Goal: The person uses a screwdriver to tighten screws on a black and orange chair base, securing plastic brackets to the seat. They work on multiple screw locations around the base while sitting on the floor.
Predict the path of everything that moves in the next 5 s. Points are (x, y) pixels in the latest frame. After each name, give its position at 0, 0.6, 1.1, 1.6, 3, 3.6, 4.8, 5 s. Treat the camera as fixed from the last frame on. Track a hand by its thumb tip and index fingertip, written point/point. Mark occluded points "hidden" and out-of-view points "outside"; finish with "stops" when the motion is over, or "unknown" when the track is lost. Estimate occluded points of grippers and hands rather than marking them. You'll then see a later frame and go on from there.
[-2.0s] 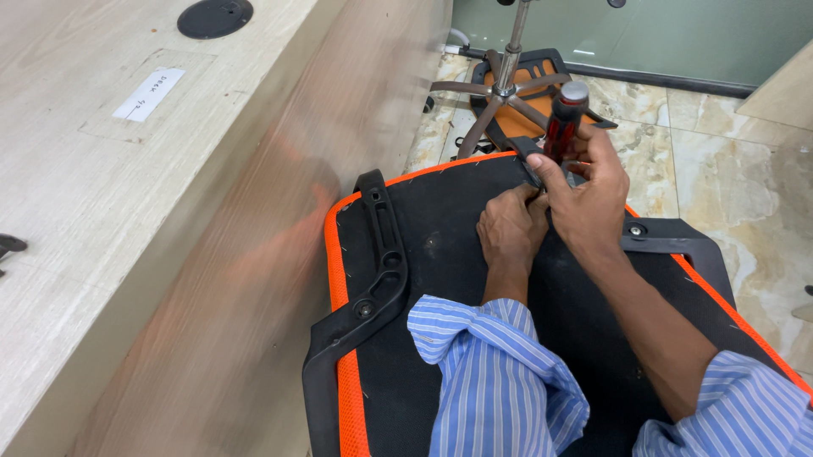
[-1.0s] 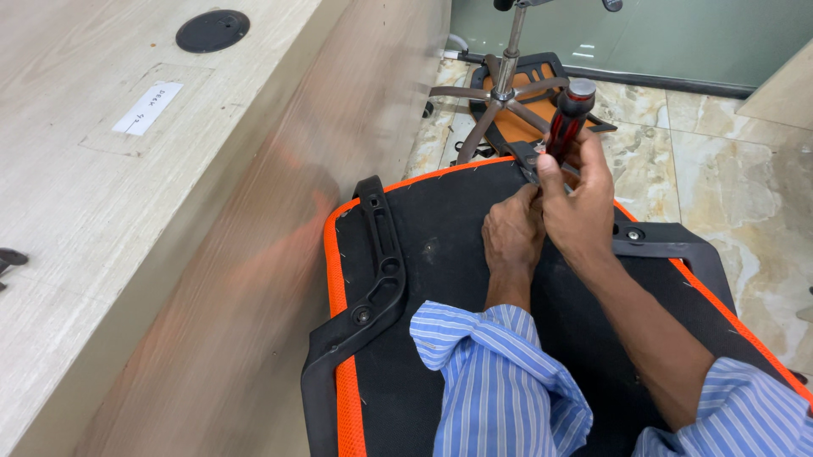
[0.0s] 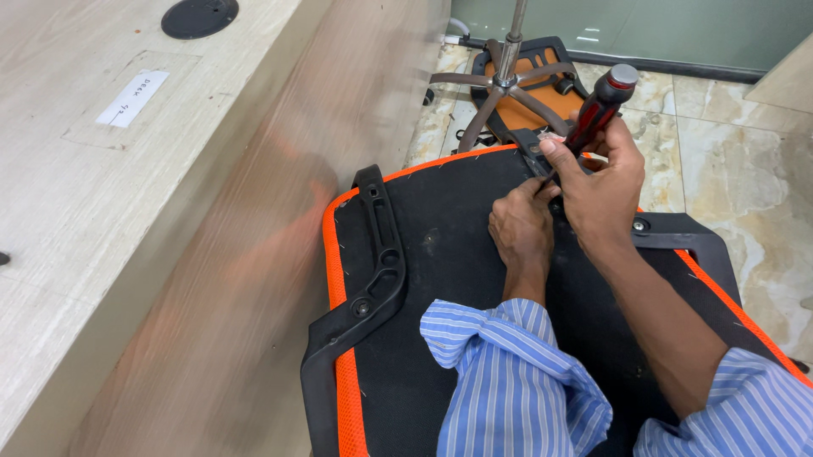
red and black screwdriver: (584, 129) (593, 125) (587, 124) (592, 122) (604, 147) (583, 153) (127, 213) (55, 235)
left hand: (554, 183)/(547, 181) (555, 185)/(549, 182) (553, 185)/(546, 174) (547, 186)/(544, 179) (534, 193)/(537, 186) (500, 199)/(495, 183) outside outside
right hand: (545, 146)/(573, 122) (557, 141)/(589, 107) (563, 143)/(595, 98) (554, 137)/(586, 106) (583, 162)/(628, 114) (548, 162)/(616, 111) (58, 256)/(134, 156) outside/(84, 200)

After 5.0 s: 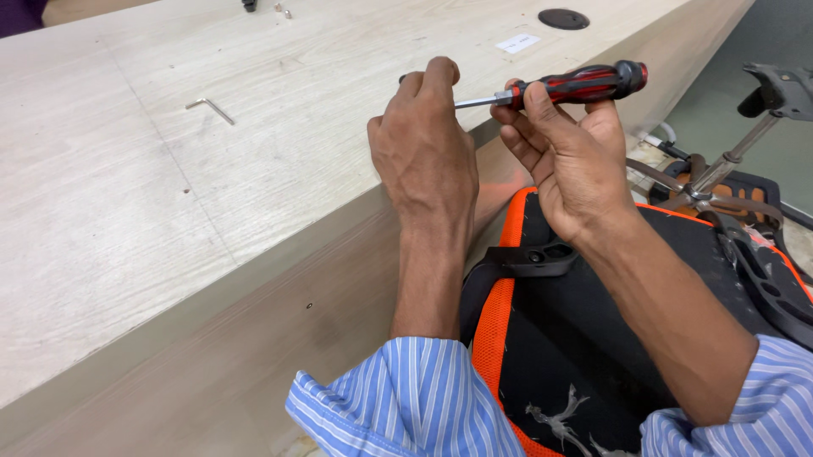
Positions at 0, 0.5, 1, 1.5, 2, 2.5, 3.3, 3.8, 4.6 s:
red and black screwdriver: (549, 91) (519, 105) (539, 118) (650, 157) (763, 240) outside outside outside outside
left hand: (435, 107)/(445, 79) (410, 103)/(377, 38) (391, 133)/(370, 73) (556, 165)/(575, 120) (704, 249)/(709, 235) (794, 320)/(798, 303) outside outside outside
right hand: (533, 88)/(554, 86) (507, 101)/(516, 98) (545, 110)/(542, 110) (661, 147)/(656, 151) (750, 229)/(774, 232) outside outside outside outside

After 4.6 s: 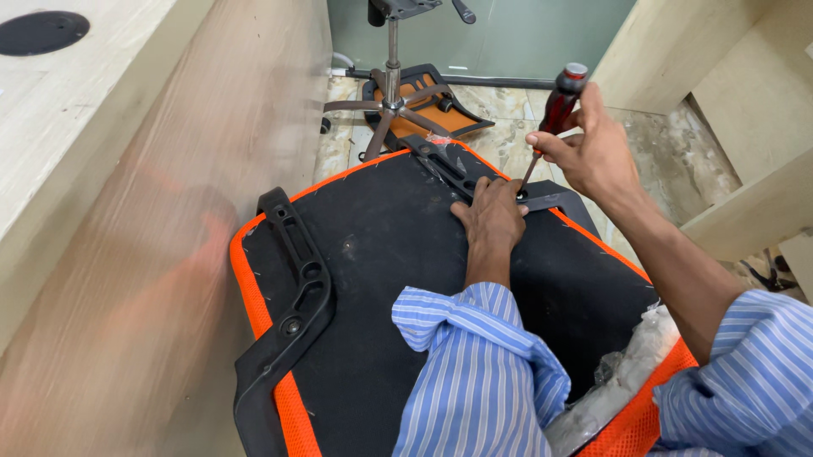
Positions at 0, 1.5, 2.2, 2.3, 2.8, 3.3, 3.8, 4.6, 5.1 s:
left hand: (522, 211)/(521, 189) (521, 187)/(536, 179) (522, 187)/(535, 175) (518, 185)/(531, 177) (518, 192)/(528, 180) (522, 185)/(532, 180) (527, 181)/(521, 190) (513, 187)/(521, 192) (521, 190)/(520, 198)
right hand: (531, 136)/(573, 102) outside outside outside (553, 34)/(550, 85) (552, 26)/(557, 91) (567, 39)/(547, 75) (574, 41)/(553, 81) (571, 46)/(554, 89)

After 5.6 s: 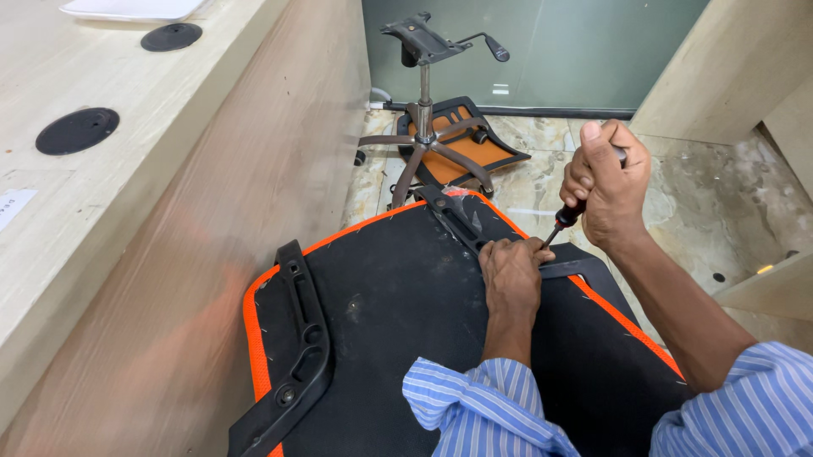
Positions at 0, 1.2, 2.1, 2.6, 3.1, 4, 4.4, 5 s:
red and black screwdriver: (574, 207) (569, 204) (593, 227) (448, 252) (380, 277) (375, 286) (333, 323) (310, 308)
left hand: (550, 244)/(545, 251) (557, 247)/(544, 249) (524, 254)/(520, 254) (393, 305)/(386, 294) (301, 331)/(305, 298) (307, 427)/(280, 352) (296, 409)/(278, 371) (298, 394)/(288, 360)
right hand: (594, 126)/(602, 161) (598, 121)/(584, 155) (543, 210)/(552, 224) (432, 260)/(441, 228) (366, 287)/(374, 260) (365, 291)/(372, 262) (319, 339)/(332, 299) (292, 337)/(307, 287)

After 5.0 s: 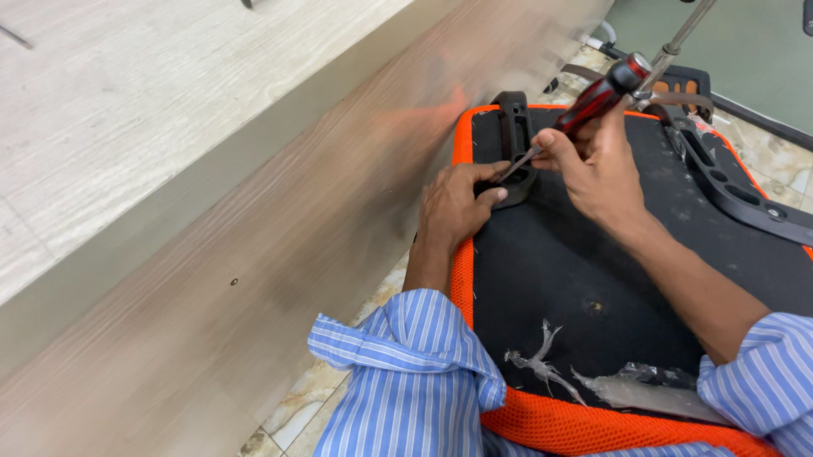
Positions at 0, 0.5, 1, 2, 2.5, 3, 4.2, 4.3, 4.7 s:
red and black screwdriver: (574, 118) (526, 99) (527, 89) (513, 95) (516, 99) (514, 92) (530, 90) stops
left hand: (505, 194)/(507, 167) (507, 171)/(503, 155) (506, 169)/(499, 160) (505, 174)/(493, 176) (504, 179)/(492, 173) (505, 178)/(491, 170) (510, 183)/(491, 176) (510, 182)/(490, 175) (509, 177)/(496, 169)
right hand: (547, 134)/(578, 101) (497, 116)/(541, 104) (501, 111)/(512, 103) (482, 122)/(511, 110) (491, 132)/(507, 117) (486, 116)/(525, 70) (500, 114)/(561, 16) (502, 109)/(560, 17) (510, 112)/(545, 13)

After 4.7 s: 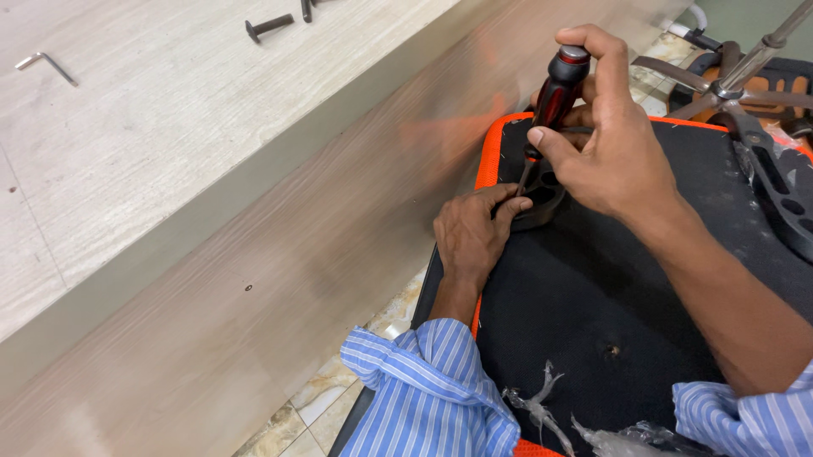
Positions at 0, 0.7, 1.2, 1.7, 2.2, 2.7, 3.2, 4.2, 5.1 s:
red and black screwdriver: (547, 118) (557, 118) (556, 118) (562, 112) (558, 120) (573, 112) (569, 108) (556, 122) (565, 127)
left hand: (531, 198)/(520, 187) (536, 203)/(516, 197) (534, 193)/(526, 178) (530, 188)/(538, 180) (534, 200)/(537, 183) (542, 207)/(539, 179) (528, 194)/(522, 187) stops
right hand: (530, 135)/(572, 34) (521, 128)/(587, 44) (532, 128)/(586, 49) (527, 129)/(600, 31) (529, 146)/(606, 33) (549, 135)/(635, 20) (544, 127)/(619, 16) (536, 149)/(618, 33) (523, 151)/(611, 47)

